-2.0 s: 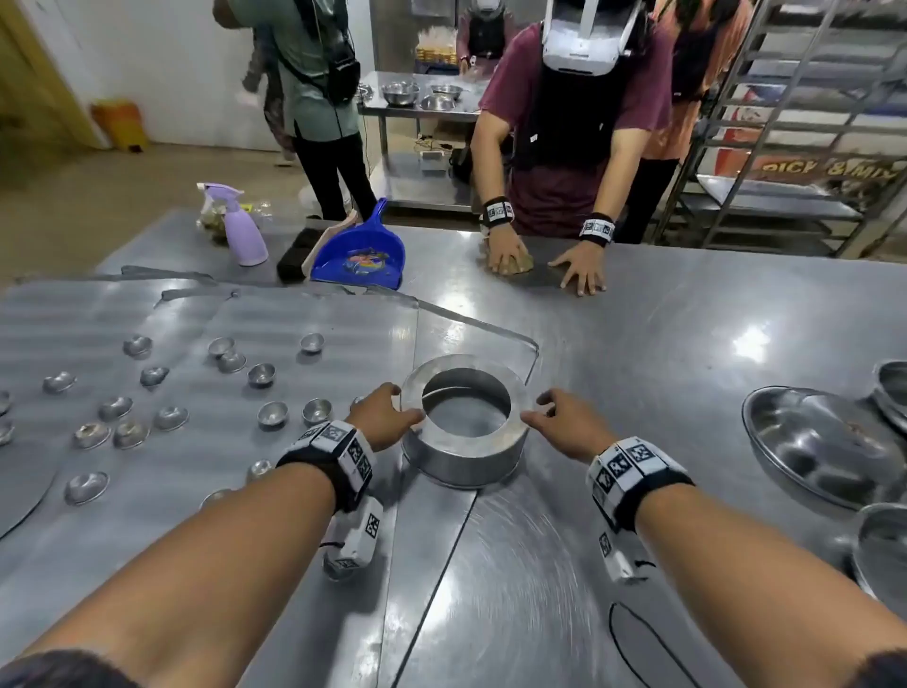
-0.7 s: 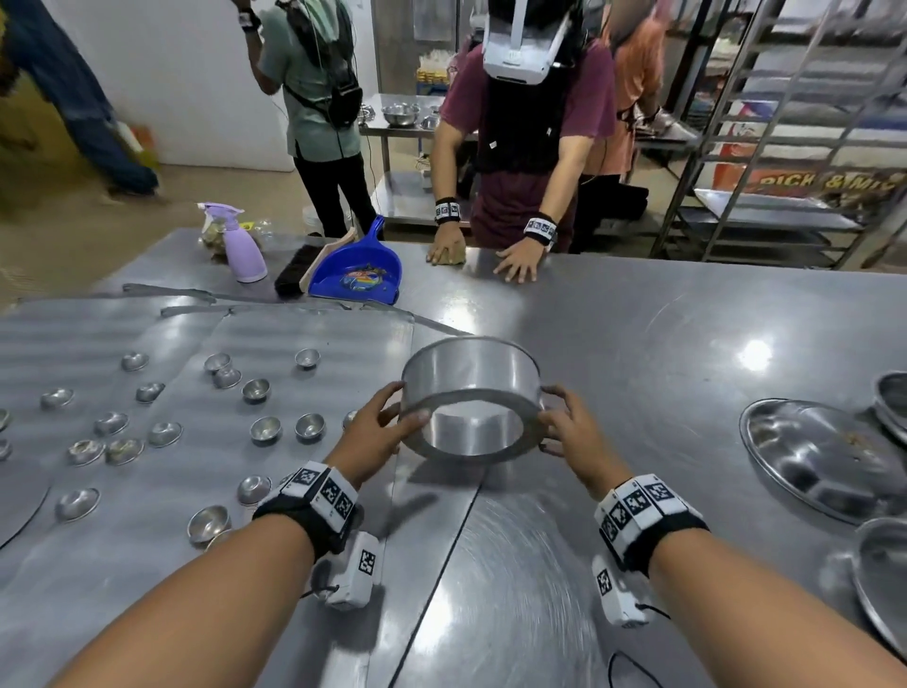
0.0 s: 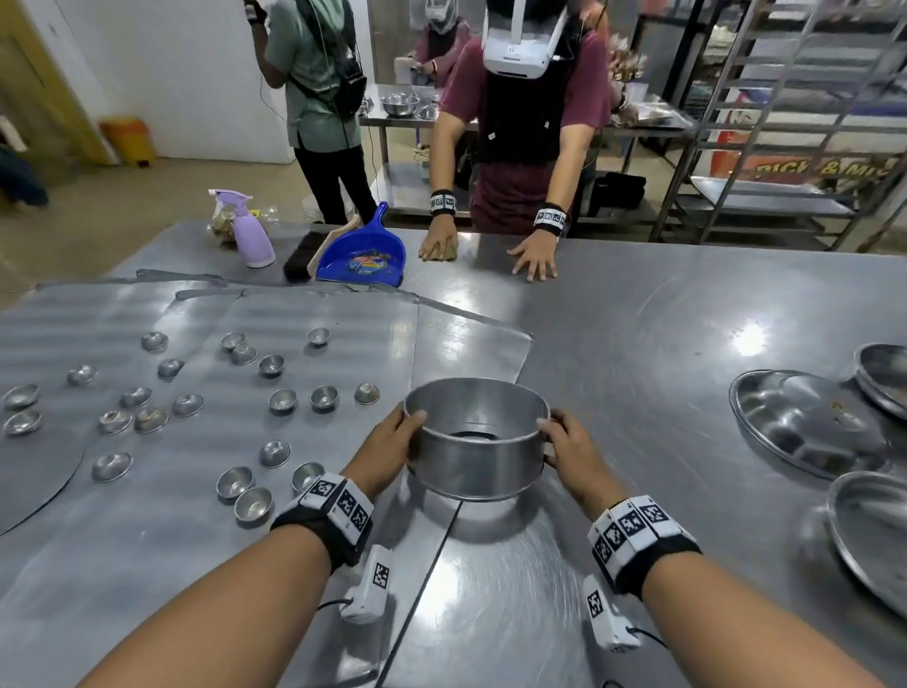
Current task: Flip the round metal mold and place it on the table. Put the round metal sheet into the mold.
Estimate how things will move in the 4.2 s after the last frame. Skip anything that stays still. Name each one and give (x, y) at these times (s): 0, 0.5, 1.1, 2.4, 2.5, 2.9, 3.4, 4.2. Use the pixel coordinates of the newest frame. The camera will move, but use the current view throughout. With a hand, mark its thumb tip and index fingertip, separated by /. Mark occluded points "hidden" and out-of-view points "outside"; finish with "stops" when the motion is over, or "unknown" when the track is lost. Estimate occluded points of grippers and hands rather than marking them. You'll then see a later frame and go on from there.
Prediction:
round metal mold: (476, 437) (477, 454) (485, 457) hidden hidden hidden hidden hidden
round metal sheet: (31, 475) (31, 475) (31, 475) (31, 475) (31, 475) (28, 492) (6, 489) outside
left hand: (423, 411)/(432, 397) (431, 455)/(425, 428) (433, 447)/(412, 428) outside outside outside outside outside
right hand: (537, 417)/(532, 415) (531, 472)/(538, 444) (533, 457)/(547, 421) (2, 464)/(40, 444) (13, 460)/(56, 436) (52, 468)/(82, 446) (24, 459)/(39, 440) (17, 416)/outside

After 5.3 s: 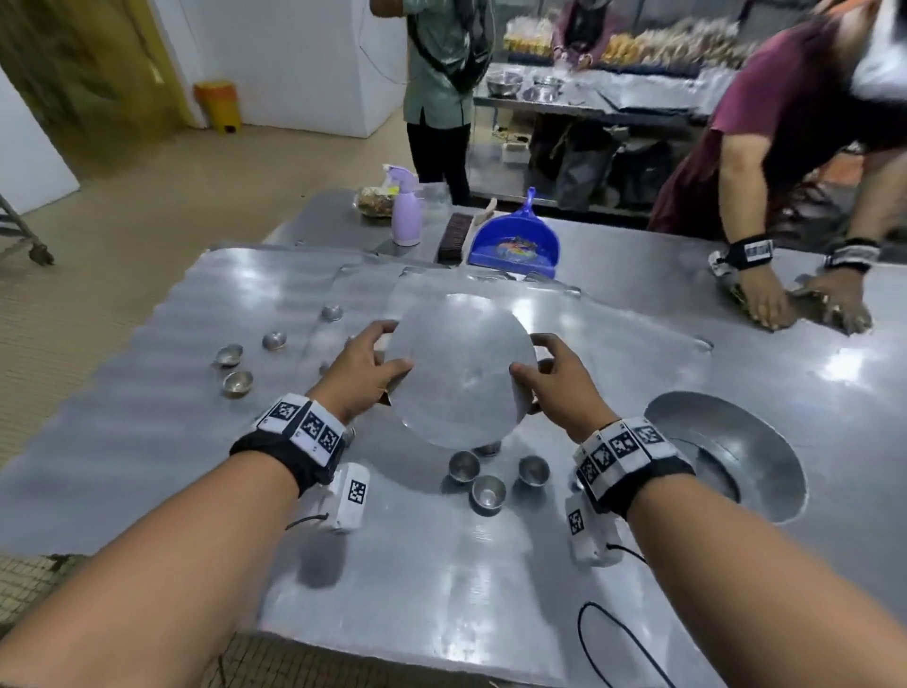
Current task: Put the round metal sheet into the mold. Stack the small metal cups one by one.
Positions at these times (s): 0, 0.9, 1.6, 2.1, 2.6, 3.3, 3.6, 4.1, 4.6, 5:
round metal mold: (730, 454) (730, 454) (730, 454) (736, 467) (791, 471) (814, 488) (803, 487) (814, 481) stops
round metal sheet: (461, 369) (722, 431) (698, 462) (686, 471) (746, 473) (787, 490) (781, 488) (800, 489) stops
left hand: (411, 362)/(406, 329) (710, 409)/(703, 373) (690, 431)/(690, 405) (666, 435)/(634, 404) (736, 452)/(715, 427) (771, 457)/(751, 442) (777, 463)/(752, 457) (655, 446)/(643, 447) (526, 469)/(514, 454) (530, 459)/(518, 453)
right hand: (514, 364)/(521, 340) (795, 445)/(800, 432) (777, 465)/(775, 451) (780, 454)/(770, 441) (858, 471)/(838, 454) outside outside (768, 411)/(757, 408) (606, 465)/(600, 447) (591, 493)/(589, 458)

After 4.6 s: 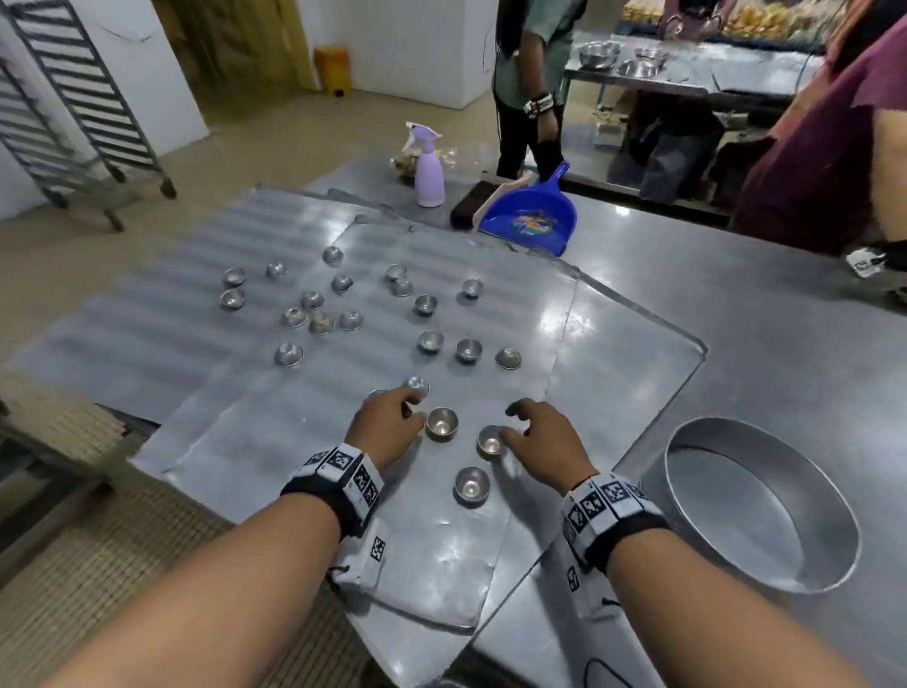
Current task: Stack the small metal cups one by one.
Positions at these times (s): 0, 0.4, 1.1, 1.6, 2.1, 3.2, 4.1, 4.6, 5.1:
small metal cup: (442, 423) (443, 423) (420, 410) (394, 415) (406, 424) (421, 435) (404, 429) (358, 429) (324, 444)
small metal cup: (492, 441) (493, 441) (490, 438) (492, 436) (431, 415) hidden hidden hidden hidden
small metal cup: (472, 485) (472, 485) (472, 485) (472, 485) (472, 485) (471, 486) (441, 426) (360, 426) hidden
left hand: (423, 412)/(422, 398) (436, 407)/(433, 402) (415, 410)/(427, 396) (389, 427)/(402, 413) (413, 433)/(417, 424) (421, 441)/(424, 427) (405, 431)/(413, 423) (354, 431)/(364, 423) (317, 450)/(326, 436)
right hand: (500, 426)/(507, 411) (482, 450)/(499, 422) (475, 451)/(487, 418) (481, 448)/(490, 421) (414, 429)/(425, 392) (463, 505)/(465, 454) (428, 449)/(441, 405) (360, 449)/(374, 402) (381, 445)/(385, 421)

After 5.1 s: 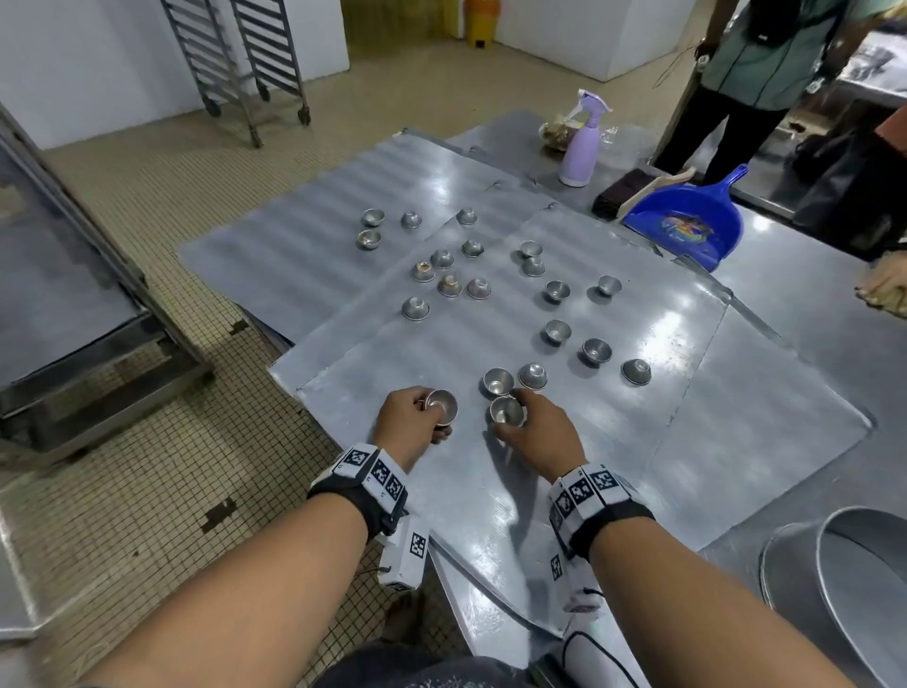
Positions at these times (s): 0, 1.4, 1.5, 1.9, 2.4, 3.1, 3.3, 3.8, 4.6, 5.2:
small metal cup: (439, 407) (450, 395) (445, 393) (440, 384) (434, 378) (454, 364) (464, 359) (471, 364) stops
small metal cup: (506, 413) (463, 392) (457, 390) hidden hidden hidden hidden hidden hidden hidden
small metal cup: (497, 383) (497, 383) (497, 383) (497, 383) (495, 380) (503, 382) (495, 357) (474, 364) hidden hidden
small metal cup: (533, 374) (533, 374) (533, 374) (533, 374) (533, 374) (533, 374) (533, 374) (533, 374) (532, 383) (530, 398)
left hand: (434, 411)/(444, 400) (438, 388)/(458, 389) (436, 387)/(454, 387) (439, 386)/(448, 385) (435, 380)/(444, 377) (452, 364)/(459, 371) (460, 358)/(460, 366) (472, 353)/(475, 365) (471, 370)/(469, 378) (472, 369)/(471, 375)
right hand: (496, 425)/(503, 402) (448, 403)/(464, 372) (443, 398)/(459, 370) (442, 392)/(465, 365) (484, 389)/(498, 367) (486, 383)/(499, 374) (473, 359)/(502, 341) (512, 355)/(522, 348) (525, 384)/(539, 373) (512, 402)/(524, 396)

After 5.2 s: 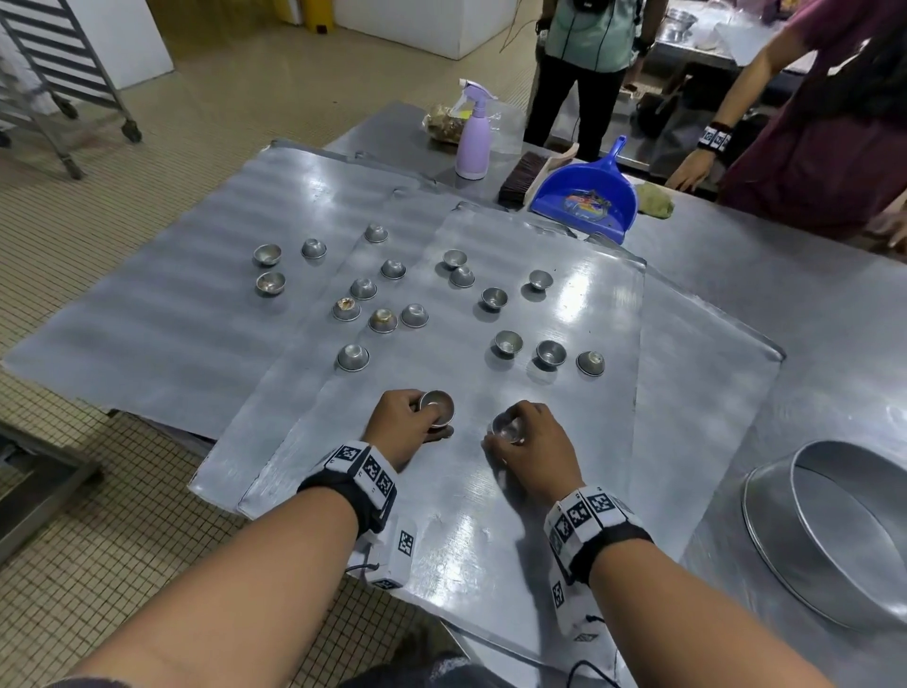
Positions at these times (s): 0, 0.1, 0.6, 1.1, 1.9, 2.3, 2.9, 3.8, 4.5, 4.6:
small metal cup: (435, 409) (435, 409) (436, 406) (477, 403) (473, 398) (473, 399) (472, 400) (476, 398) (479, 403) (485, 405)
small metal cup: (507, 427) (513, 429) (525, 429) (490, 399) hidden hidden hidden hidden hidden hidden
small metal cup: (550, 355) (550, 355) (550, 355) (550, 355) (549, 353) (545, 358) (541, 383) (527, 396) (483, 399) (486, 402)
left hand: (437, 412)/(439, 419) (437, 413)/(439, 420) (439, 412)/(442, 414) (466, 392)/(477, 402) (476, 398)/(478, 403) (475, 400)/(476, 404) (475, 399)/(477, 403) (479, 402)/(480, 408) (474, 377)/(481, 400) (493, 386)/(488, 405)
right hand: (491, 437)/(501, 426) (493, 441)/(504, 424) (508, 436)/(521, 409) (472, 411)/(493, 380) (541, 359)/(545, 354) (541, 366)/(556, 338) (534, 389)/(545, 383) (511, 403)/(531, 382) (488, 411)/(515, 377) (512, 408)/(534, 383)

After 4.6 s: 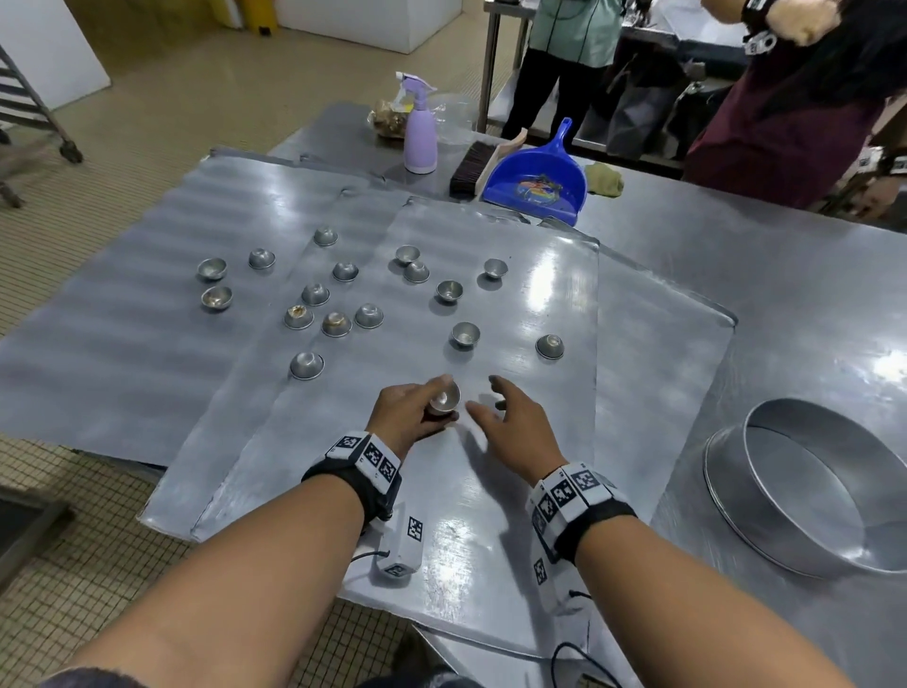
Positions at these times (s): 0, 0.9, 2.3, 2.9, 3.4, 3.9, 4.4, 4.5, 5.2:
small metal cup: (442, 400) (443, 390) (446, 392) (432, 398) (408, 396) (399, 387) stops
small metal cup: (550, 346) (541, 357) (519, 411) (477, 393) (418, 390) hidden hidden hidden hidden
small metal cup: (465, 336) (465, 336) (465, 336) (465, 336) (465, 336) (465, 336) (466, 342) (469, 345) (483, 411)
left hand: (448, 380)/(446, 399) (452, 390)/(447, 399) (455, 392)/(450, 403) (441, 385)/(444, 389) (386, 369)/(417, 387) (400, 388)/(406, 392) stops
right hand: (468, 400)/(490, 373) (540, 362)/(551, 347) (504, 418)/(522, 389) (460, 401)/(477, 374) (402, 410)/(428, 361) (466, 346)/(477, 330) (466, 353)/(467, 355) (467, 354)/(466, 359) (472, 417)/(484, 399)

